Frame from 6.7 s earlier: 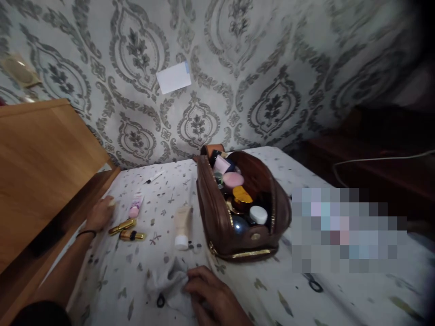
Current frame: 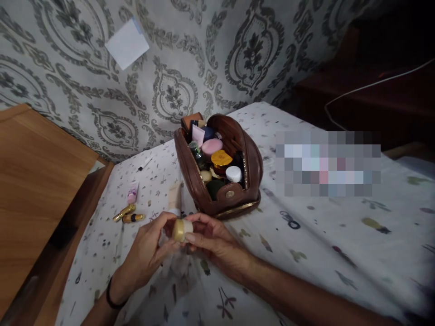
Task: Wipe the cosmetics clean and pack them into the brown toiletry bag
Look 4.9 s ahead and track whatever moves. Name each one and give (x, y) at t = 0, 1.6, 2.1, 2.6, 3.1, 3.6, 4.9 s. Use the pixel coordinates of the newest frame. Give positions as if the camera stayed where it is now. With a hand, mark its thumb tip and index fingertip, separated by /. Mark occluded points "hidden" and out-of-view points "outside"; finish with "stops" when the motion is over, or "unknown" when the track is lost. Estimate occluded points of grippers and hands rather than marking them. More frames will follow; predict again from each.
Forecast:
small round jar with gold lid: (182, 231) (183, 236) (185, 239) (187, 243) (200, 164) (206, 168) (206, 168)
right hand: (186, 236)/(185, 224) (190, 241)/(183, 225) (193, 228)/(185, 234) (196, 226)/(182, 247) (187, 240)/(178, 246) (184, 242)/(180, 246) (184, 244)/(181, 247)

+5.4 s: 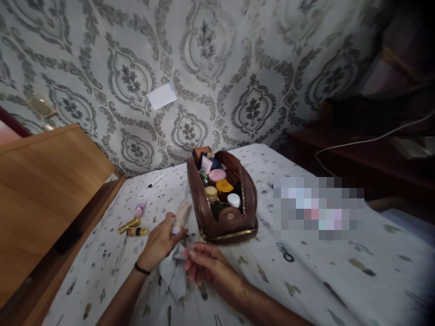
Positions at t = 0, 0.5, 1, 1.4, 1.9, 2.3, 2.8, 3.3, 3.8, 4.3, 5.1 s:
beige cream tube with white cap: (180, 218) (165, 220) (156, 228) (157, 232) stops
foundation bottle with gold cap: (137, 232) (137, 232) (137, 232) (137, 232) (136, 230) (160, 251) (175, 231) (162, 262) (169, 241) (166, 239) (168, 252)
crumpled white wipe: (173, 273) (173, 273) (173, 273) (173, 273) (173, 273) (173, 273) (177, 262) (161, 235) (165, 255) (164, 266) (161, 266)
left hand: (184, 228)/(177, 220) (169, 222)/(171, 223) (158, 234)/(158, 223) (146, 233)/(151, 224) (134, 236)/(137, 229) (155, 248)/(160, 246) (168, 276)/(175, 270) (151, 243)/(157, 245) (151, 240)/(165, 245) (151, 253)/(170, 252) (157, 265)/(160, 267)
right hand: (188, 250)/(182, 257) (185, 250)/(181, 253) (166, 258)/(171, 247) (158, 264)/(153, 257) (162, 264)/(156, 257) (149, 271)/(155, 261) (165, 239)/(171, 243) (145, 274)/(162, 275) (152, 261)/(168, 254) (154, 262)/(160, 248) (148, 260)/(158, 254)

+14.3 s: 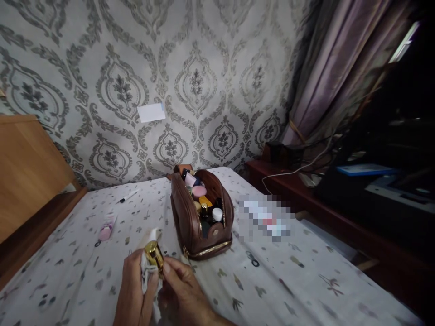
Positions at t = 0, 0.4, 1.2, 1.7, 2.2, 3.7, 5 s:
shiny gold mascara tube: (154, 256) (154, 254) (155, 267) (160, 272) (152, 258) (156, 262) (158, 267)
crumpled white wipe: (150, 275) (150, 278) hidden hidden (147, 309) (135, 279) (138, 284)
left hand: (150, 269)/(148, 248) (153, 252)/(151, 244) (146, 257)/(148, 271) (168, 279)/(165, 274) (149, 262)/(150, 275) (143, 257)/(146, 255) (144, 251)/(133, 274)
right hand: (162, 265)/(151, 269) (162, 266)/(156, 266) (160, 265)/(164, 260) (162, 260)/(165, 253) (147, 283)/(146, 278) (158, 272)/(161, 261) (158, 274)/(161, 264)

